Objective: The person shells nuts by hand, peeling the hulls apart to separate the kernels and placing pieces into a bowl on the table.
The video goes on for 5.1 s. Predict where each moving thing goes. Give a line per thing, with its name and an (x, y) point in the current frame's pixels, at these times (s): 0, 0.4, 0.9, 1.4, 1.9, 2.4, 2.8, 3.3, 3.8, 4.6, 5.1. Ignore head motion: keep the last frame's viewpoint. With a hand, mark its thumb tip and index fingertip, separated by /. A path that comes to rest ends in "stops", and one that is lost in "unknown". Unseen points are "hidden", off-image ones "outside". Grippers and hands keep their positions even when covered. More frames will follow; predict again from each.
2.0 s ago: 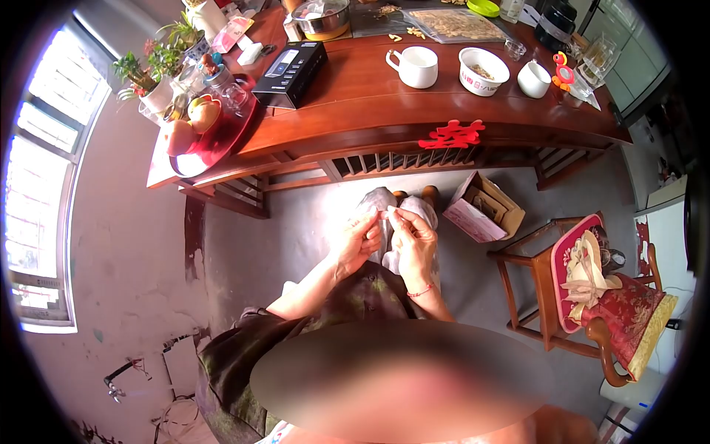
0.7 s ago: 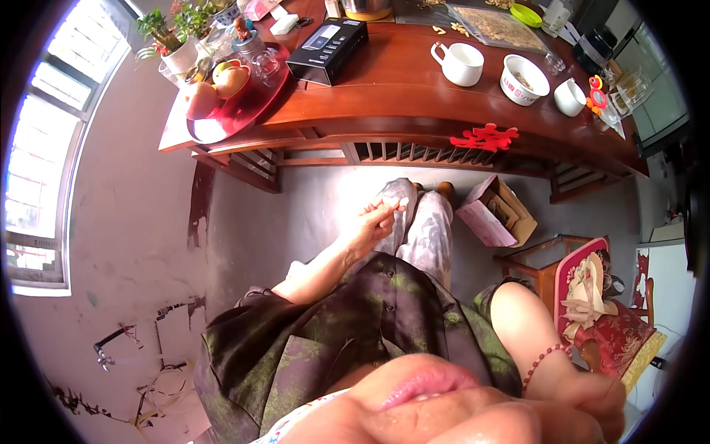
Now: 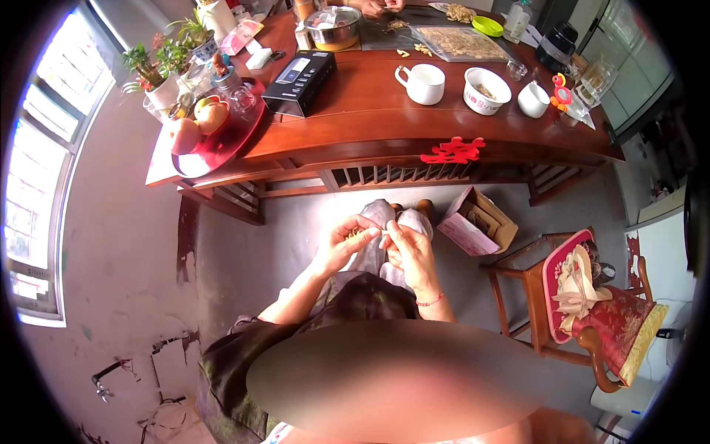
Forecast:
handful of tan nuts: (353, 233) (353, 235) (358, 233) (358, 234) (355, 235) (354, 230) (357, 228) (361, 233) (362, 233) (347, 219) (341, 231)
left hand: (373, 231)/(376, 231) (374, 232)/(377, 231) (376, 231)/(378, 231) (374, 231)/(373, 236) (375, 233)/(376, 230) (370, 230)/(371, 231) (372, 225)/(372, 228) (378, 227)/(378, 227) (381, 226)/(379, 226) (371, 214)/(370, 216) (345, 212)/(349, 219)
right hand: (396, 225)/(386, 244) (387, 233)/(382, 244) (385, 233)/(382, 239) (385, 235)/(380, 246) (382, 236)/(380, 246) (379, 238)/(378, 239) (383, 233)/(380, 230) (388, 228)/(379, 231) (393, 222)/(383, 226) (396, 218)/(383, 217) (391, 225)/(384, 224)

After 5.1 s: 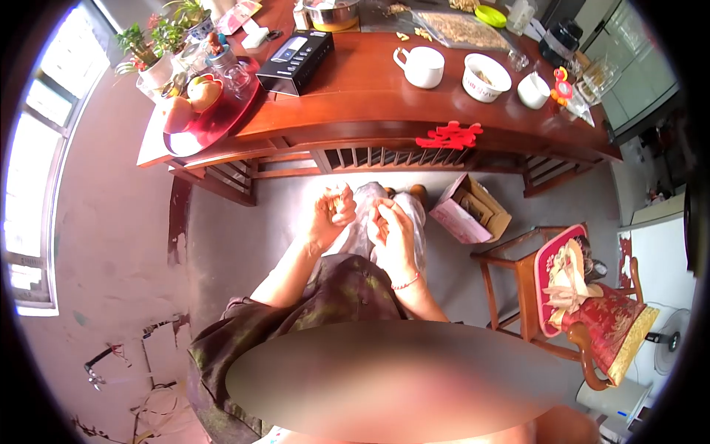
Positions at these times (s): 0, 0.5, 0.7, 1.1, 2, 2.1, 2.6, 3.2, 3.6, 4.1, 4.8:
handful of tan nuts: (333, 211) (337, 222) (340, 221) (344, 215) (343, 199) (343, 198) (336, 203) (327, 209) (322, 213) (336, 211) (349, 204)
left hand: (337, 192)/(341, 198) (343, 198)/(345, 207) (348, 198)/(350, 207) (352, 191)/(358, 197) (362, 195)/(365, 196) (361, 191)/(364, 192) (322, 166)/(330, 164) (324, 193)/(327, 192) (326, 195)/(331, 199) (336, 186)/(347, 190) (337, 175)/(369, 167)
right hand: (383, 207)/(376, 205) (384, 210)/(377, 208) (388, 210)/(379, 207) (383, 201)/(374, 199) (373, 199)/(373, 194) (373, 201)/(373, 194) (412, 194)/(407, 193) (374, 212)/(376, 214) (383, 207)/(382, 209) (388, 212)/(388, 214) (374, 194)/(376, 187)

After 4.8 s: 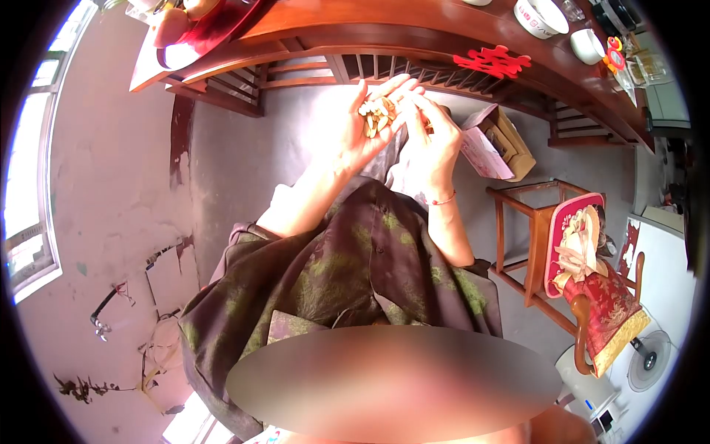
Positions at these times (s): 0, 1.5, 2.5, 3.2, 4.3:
handful of tan nuts: (376, 115) (376, 122) (378, 97) (374, 111) (382, 133)
left hand: (364, 80)/(404, 75) (372, 87)/(406, 88) (370, 62)/(406, 59) (373, 74)/(412, 72) (392, 105)/(399, 101)
right hand: (409, 107)/(412, 99) (458, 89)/(460, 82) (526, 38)/(527, 33) (396, 105)/(391, 90) (414, 115)/(421, 114)

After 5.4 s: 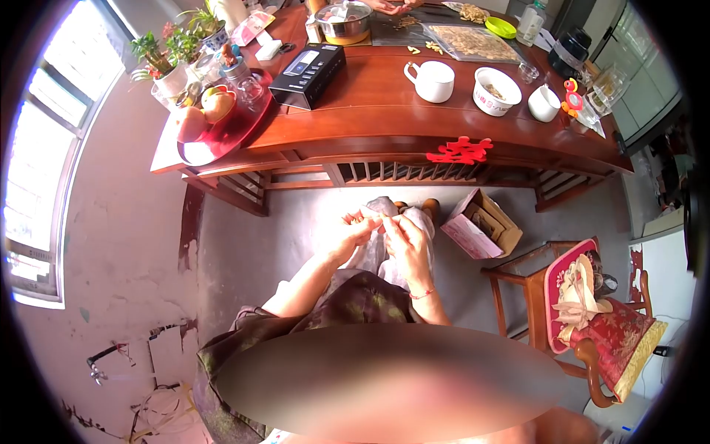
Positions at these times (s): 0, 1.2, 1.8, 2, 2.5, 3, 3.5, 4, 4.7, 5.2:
left hand: (376, 220)/(378, 220) (377, 225)/(372, 227) (377, 222)/(377, 225) (379, 224)/(379, 225) (377, 226)/(375, 228) (376, 221)/(376, 224) (378, 220)/(375, 226) (384, 220)/(383, 226) (385, 231)/(388, 231) (390, 228)/(392, 227)
right hand: (388, 223)/(383, 230) (389, 230)/(384, 240) (392, 225)/(386, 238) (392, 227)/(385, 240) (383, 233)/(379, 241) (384, 231)/(385, 227) (387, 229)/(386, 223) (390, 227)/(389, 226) (402, 216)/(387, 220) (403, 214)/(390, 221)

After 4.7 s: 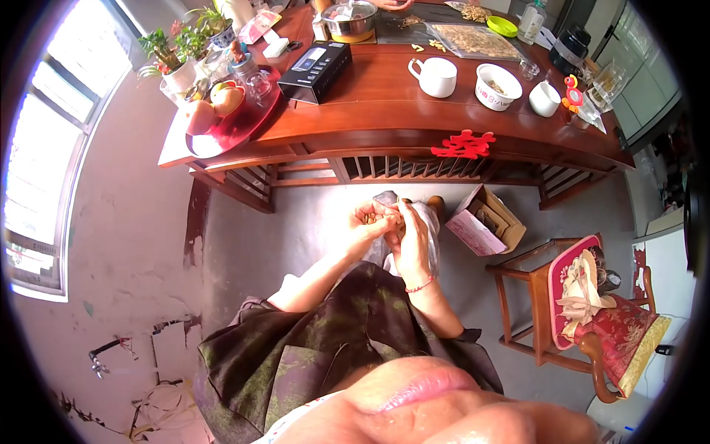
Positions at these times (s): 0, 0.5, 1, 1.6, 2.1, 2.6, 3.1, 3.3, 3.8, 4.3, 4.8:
handful of tan nuts: (371, 219) (372, 216) (358, 210) (359, 210) (361, 209) (357, 216) (353, 217) (355, 214) (361, 209) (365, 213) (366, 214)
left hand: (391, 218)/(394, 218) (396, 214)/(398, 214) (383, 208)/(384, 206) (381, 212)/(380, 212) (384, 210)/(382, 209) (367, 198)/(368, 206) (358, 195)/(362, 195) (359, 194)/(364, 192) (354, 189)/(365, 189) (358, 192)/(371, 189) (358, 191)/(374, 189)
right hand: (408, 204)/(392, 208) (409, 202)/(396, 209) (399, 210)/(388, 213) (393, 218)/(386, 223) (392, 216)/(386, 216) (412, 216)/(406, 218) (423, 222)/(418, 227) (418, 223)/(412, 224) (383, 223)/(376, 216) (412, 208)/(400, 225) (368, 231)/(370, 217)

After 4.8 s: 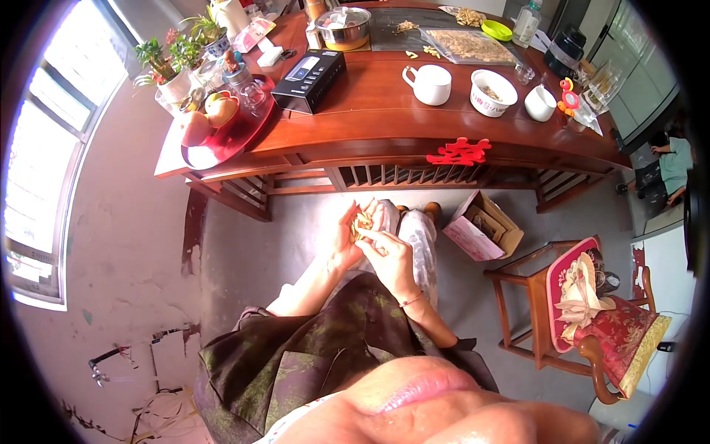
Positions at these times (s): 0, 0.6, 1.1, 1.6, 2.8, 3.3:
handful of tan nuts: (362, 225) (371, 235) (376, 243) (362, 236) (363, 235) hidden
left hand: (353, 203)/(369, 201) (371, 212)/(384, 212) (385, 227)/(392, 224) (366, 216)/(375, 215) (371, 214)/(376, 217) (369, 221)/(376, 225)
right hand: (364, 243)/(365, 229) (394, 226)/(397, 224) (399, 223)/(399, 220) (553, 309)/(534, 294) (500, 288)/(480, 290) (391, 229)/(374, 243)

